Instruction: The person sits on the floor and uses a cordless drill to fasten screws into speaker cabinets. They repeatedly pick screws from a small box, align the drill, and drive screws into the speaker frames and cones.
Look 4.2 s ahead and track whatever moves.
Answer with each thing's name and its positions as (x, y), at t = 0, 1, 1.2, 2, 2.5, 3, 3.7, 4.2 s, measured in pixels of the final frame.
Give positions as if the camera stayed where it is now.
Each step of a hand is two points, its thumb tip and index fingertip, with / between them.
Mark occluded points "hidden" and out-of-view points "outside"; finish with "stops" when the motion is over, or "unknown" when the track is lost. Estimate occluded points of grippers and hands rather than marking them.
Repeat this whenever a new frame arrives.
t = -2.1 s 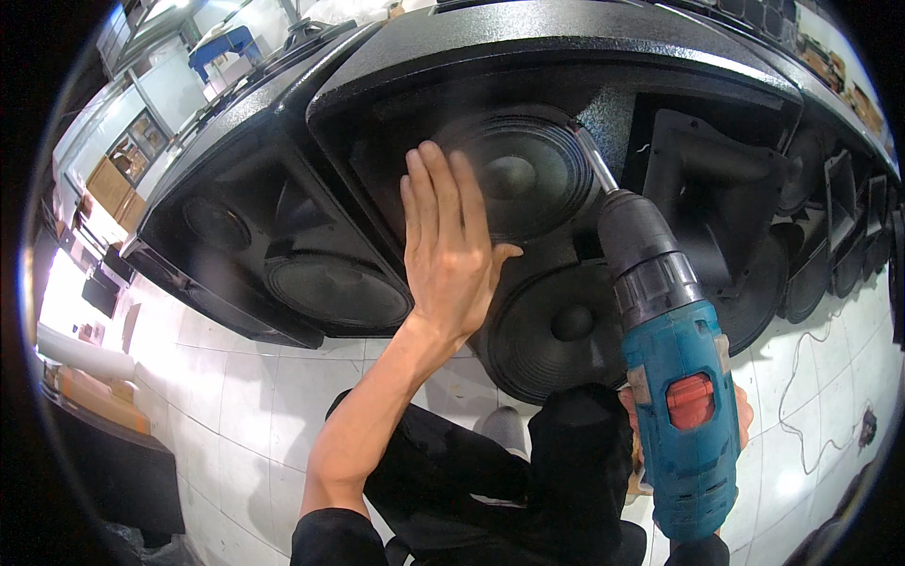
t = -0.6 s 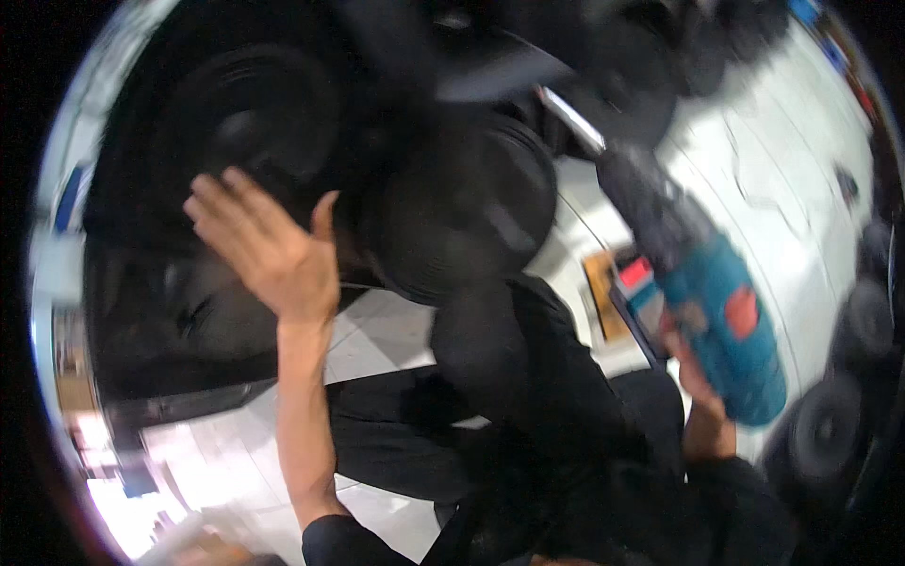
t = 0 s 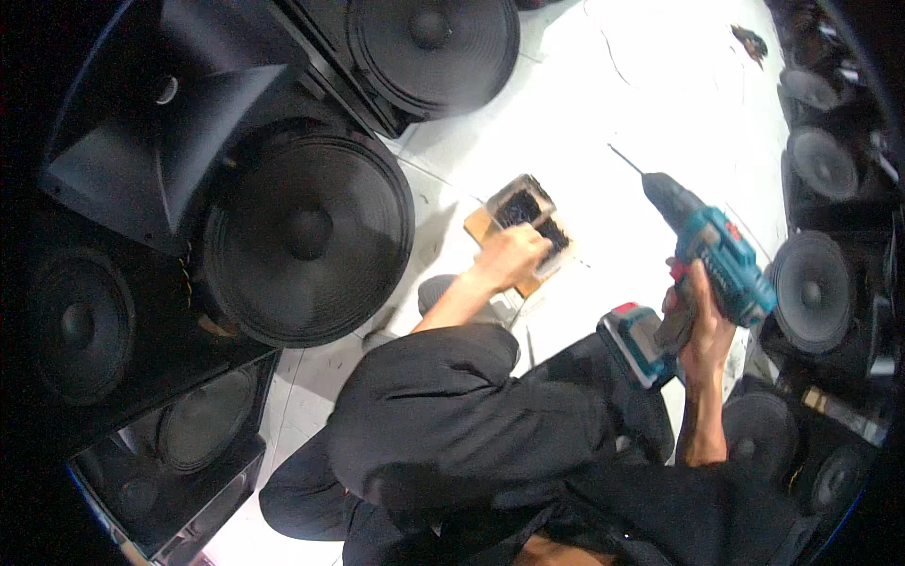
teal cordless drill: (711, 262) (705, 245) (699, 245) (649, 311) (630, 306) (628, 279) (351, 362) (318, 369)
small black screw: hidden hidden hidden (397, 228) (379, 236) (355, 260) (155, 251) (132, 251)
left hand: (541, 257)/(547, 249) (562, 253)/(560, 249) (562, 249)/(561, 246) (387, 235)/(388, 217) (373, 249)/(375, 237) (354, 262)/(352, 253) (151, 280)/(166, 247) (135, 278)/(140, 258)
right hand: (695, 273)/(690, 260) (693, 257)/(680, 257) (688, 265)/(676, 266) (640, 374)/(612, 305) (623, 371)/(602, 296) (607, 353)/(611, 278) (376, 341)/(319, 301) (338, 347)/(291, 300)

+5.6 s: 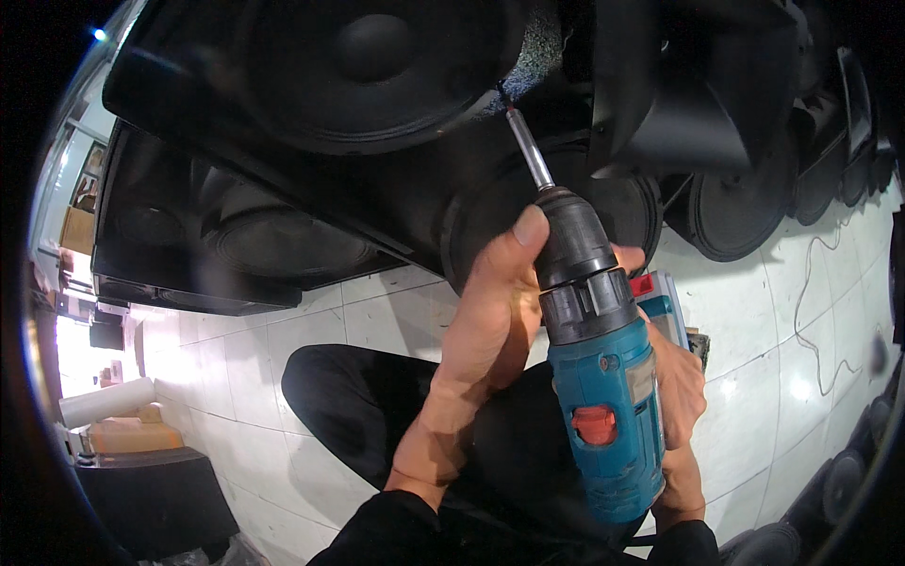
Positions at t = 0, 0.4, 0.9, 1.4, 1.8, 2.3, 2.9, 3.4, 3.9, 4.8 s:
teal cordless drill: (601, 368) (602, 362) (610, 347) (597, 342) (677, 414) (737, 490) (735, 491) (770, 480) hidden (646, 399)
left hand: (504, 217)/(596, 238) (544, 312)/(592, 292) (532, 281)/(591, 284) (499, 258)/(582, 253) (590, 286)/(610, 293) (647, 373)/(649, 369) (664, 402)/(659, 401) (684, 400)/(678, 399) (695, 277)/(697, 264) (377, 245)/(411, 244)
right hand: (603, 370)/(622, 319) (603, 363)/(629, 307) (602, 353)/(631, 291) (612, 342)/(640, 271) (666, 398)/(704, 354) (716, 491)/(718, 485) (716, 494)/(704, 492) (758, 489)/(753, 480) unknown

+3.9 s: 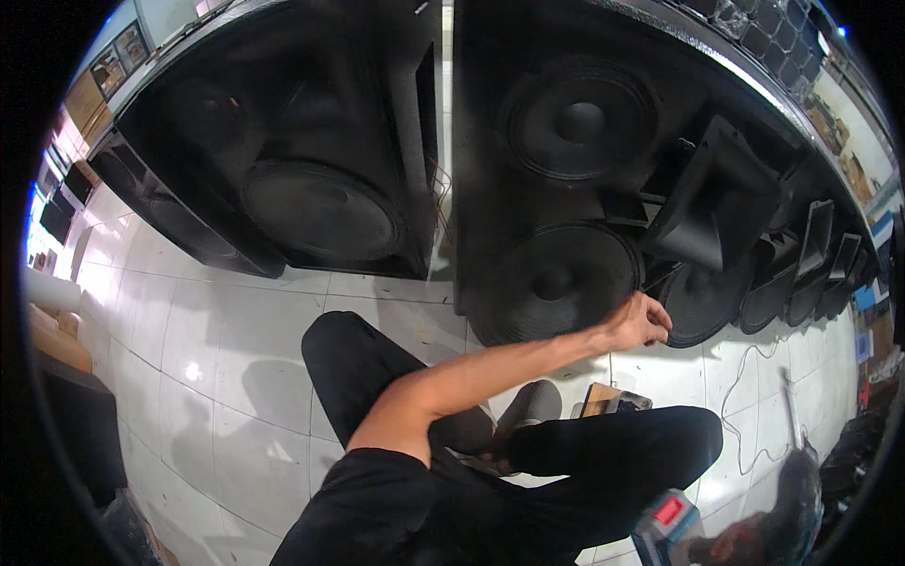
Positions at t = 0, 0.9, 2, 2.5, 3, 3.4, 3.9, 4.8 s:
teal cordless drill: (785, 516) (641, 399) (574, 374) (586, 380) (582, 370) (578, 361) (580, 384) (698, 538)
small black screw: hidden (516, 252) (527, 181) (543, 181) (538, 180) hidden hidden hidden
left hand: (664, 339)/(665, 332) (497, 241)/(520, 250) (519, 184)/(540, 187) (536, 236)/(573, 262) (559, 306)/(587, 329) (549, 288)/(581, 324) (518, 281)/(569, 309) (602, 421)/(607, 421)
right hand: outside/(773, 513) (627, 445)/(623, 391) (572, 383)/(602, 340) (572, 396)/(605, 346) (572, 380)/(597, 334) (568, 369)/(591, 322) (591, 390)/(620, 339) (689, 539)/(687, 535)

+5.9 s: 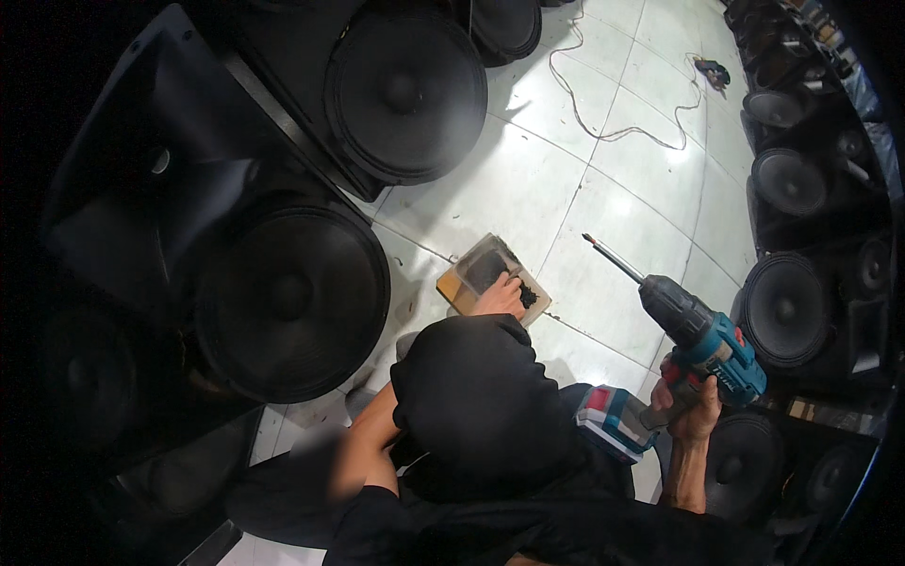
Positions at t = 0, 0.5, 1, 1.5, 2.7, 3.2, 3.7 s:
teal cordless drill: (704, 347) (742, 337) (386, 508) (341, 506) (258, 486) (252, 495) (236, 520)
small black screw: hidden hidden (165, 484) (171, 467) (81, 430) (79, 428) (84, 371)
left hand: (510, 313)/(507, 313) (435, 265)/(437, 255) (165, 493)/(159, 475) (169, 476)/(166, 462) (90, 442)/(84, 424) (88, 440)/(80, 418) (94, 460)/(86, 420)
right hand: (714, 379)/(677, 351) (758, 370)/(713, 350) (506, 501)/(422, 403) (442, 501)/(380, 405) (314, 449)/(272, 417) (309, 456)/(255, 417) (305, 479)/(239, 444)

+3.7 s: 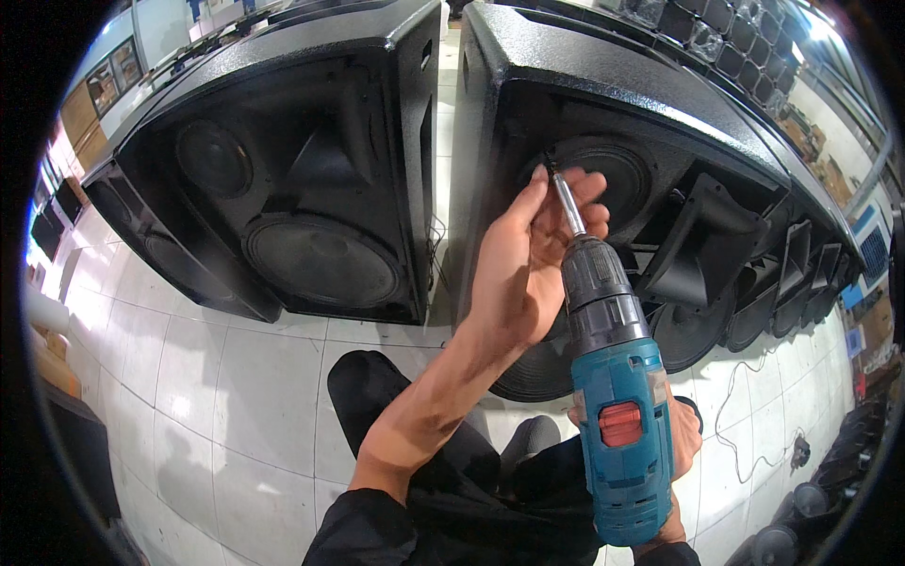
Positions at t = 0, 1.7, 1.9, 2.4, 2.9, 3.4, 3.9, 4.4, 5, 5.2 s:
teal cordless drill: (619, 385) (606, 372) (667, 435) (743, 489) (643, 518) (628, 500) stops
clear two-compartment screw box: (610, 448) (610, 448) (610, 448) (610, 448) (610, 448) (610, 448) (610, 448) (641, 441) (667, 428) (667, 428)
left hand: (528, 178)/(576, 187) (547, 265)/(647, 320) (556, 313)/(678, 358) (658, 359)/(653, 365) (598, 344)/(589, 347) (538, 312)/(529, 315) (549, 349)/(551, 336) (545, 363)/(548, 348) (556, 386)/(554, 372) (552, 378)/(548, 366)
right hand: (587, 413)/(624, 362) (592, 398)/(634, 333) (653, 451)/(693, 409) (726, 494)/(729, 491) (633, 532)/(656, 515) (629, 512)/(644, 490) (632, 456)/(648, 432) (658, 427)/(657, 421) (627, 453)/(627, 455) (644, 455)/(642, 450)

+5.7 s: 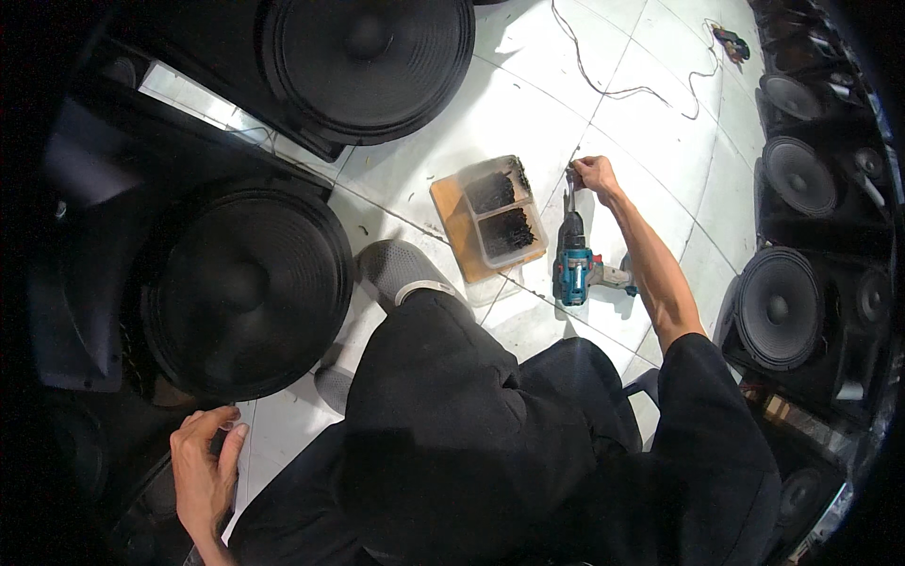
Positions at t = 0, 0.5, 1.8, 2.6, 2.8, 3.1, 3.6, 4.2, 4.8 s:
black plastic speaker horn: (78, 233) (78, 233) (78, 233) (70, 223) (74, 200) (57, 220) (62, 209) stops
left hand: (237, 431)/(230, 420) (234, 418)/(228, 409) (153, 365)/(92, 346) (171, 339)/(105, 296) (194, 351)/(155, 332) (224, 313)/(223, 306) (134, 215)/(181, 199) (145, 180)/(181, 182) (137, 173)/(171, 166)
right hand: (572, 161)/(569, 167) (571, 170)/(567, 177) (503, 122)/(495, 109) (106, 157)/(112, 112) (94, 122)/(97, 92) unknown

